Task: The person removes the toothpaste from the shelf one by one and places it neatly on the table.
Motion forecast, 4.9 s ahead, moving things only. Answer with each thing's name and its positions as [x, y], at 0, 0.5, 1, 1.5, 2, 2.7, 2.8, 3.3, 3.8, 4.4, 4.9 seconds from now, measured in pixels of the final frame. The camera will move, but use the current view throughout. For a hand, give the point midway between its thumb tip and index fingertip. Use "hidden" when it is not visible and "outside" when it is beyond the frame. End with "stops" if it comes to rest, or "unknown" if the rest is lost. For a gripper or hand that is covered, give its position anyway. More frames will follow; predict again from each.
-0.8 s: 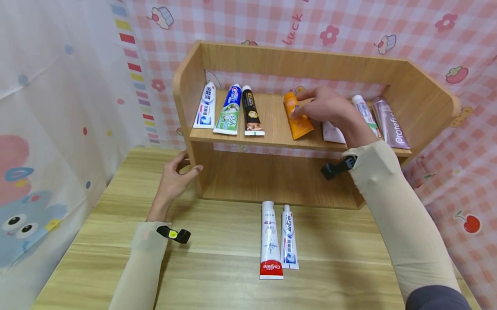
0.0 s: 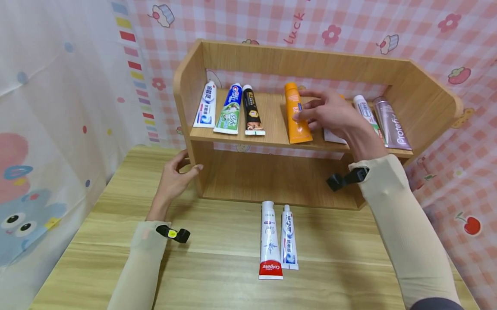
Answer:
orange toothpaste tube: [297, 115] [299, 117] [301, 124] [304, 135] [308, 152] [312, 177] [312, 179] [310, 198] [307, 210] [308, 226] [306, 232]
right hand: [292, 107] [295, 109] [298, 115] [302, 126] [306, 143] [309, 168] [309, 171] [307, 188] [304, 200] [304, 215] [303, 220]

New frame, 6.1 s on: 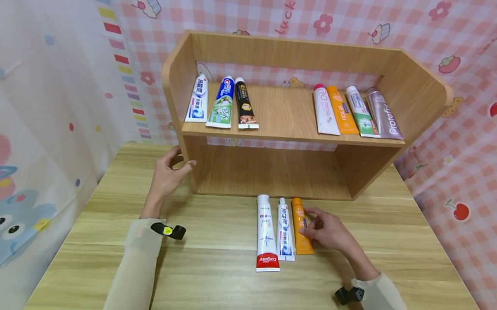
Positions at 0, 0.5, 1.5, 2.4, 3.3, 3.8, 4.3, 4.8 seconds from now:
white toothpaste tube with pink cap: [325, 110] [325, 110] [325, 110] [325, 110] [325, 110] [323, 111] [317, 110] [311, 110]
right hand: [298, 218] [305, 207] [314, 173] [336, 120] [324, 98] [321, 98] [312, 101] [303, 107]

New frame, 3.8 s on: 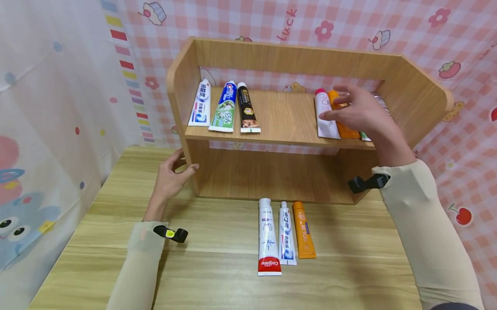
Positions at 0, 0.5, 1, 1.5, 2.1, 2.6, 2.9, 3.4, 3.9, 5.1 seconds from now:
white toothpaste tube with pink cap: [325, 115] [318, 114] [312, 114] [310, 116] [312, 115] [318, 113] [320, 114] [321, 118] [326, 125] [334, 166]
right hand: [322, 102] [313, 105] [304, 111] [305, 112] [309, 110] [314, 110] [317, 111] [320, 115] [325, 122] [332, 164]

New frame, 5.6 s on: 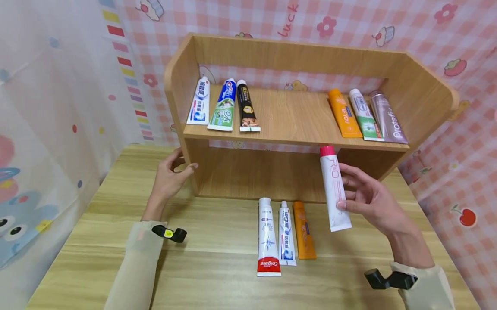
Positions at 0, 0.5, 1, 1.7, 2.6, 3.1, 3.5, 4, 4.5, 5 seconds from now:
white toothpaste tube with pink cap: [334, 189] [332, 201] [328, 214] [323, 228] [321, 231] stops
right hand: [331, 184] [329, 195] [325, 207] [319, 220] [316, 224] [321, 225] [322, 215] [324, 197] [333, 177] [346, 154]

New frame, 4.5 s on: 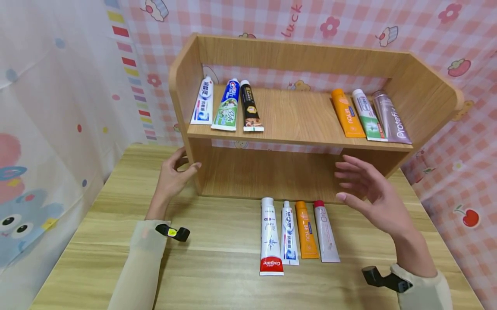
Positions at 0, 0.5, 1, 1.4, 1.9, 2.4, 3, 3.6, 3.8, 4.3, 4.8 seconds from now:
orange toothpaste tube: [347, 115] [347, 115] [347, 115] [347, 115] [347, 115] [347, 115] [347, 114] [339, 114] [337, 114] stops
right hand: [337, 176] [349, 154] [363, 130] [366, 118] [359, 107] [349, 100] [342, 101] [332, 107] [331, 107] stops

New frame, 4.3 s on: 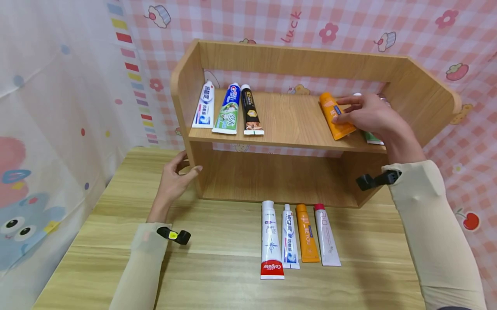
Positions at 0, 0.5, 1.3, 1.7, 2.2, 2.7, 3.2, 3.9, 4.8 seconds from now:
orange toothpaste tube: [335, 117] [334, 116] [338, 117] [338, 121] [341, 126] [343, 138] [352, 149] [353, 168] [353, 191]
right hand: [328, 112] [328, 111] [332, 114] [332, 117] [335, 122] [336, 135] [346, 147] [348, 165] [348, 186]

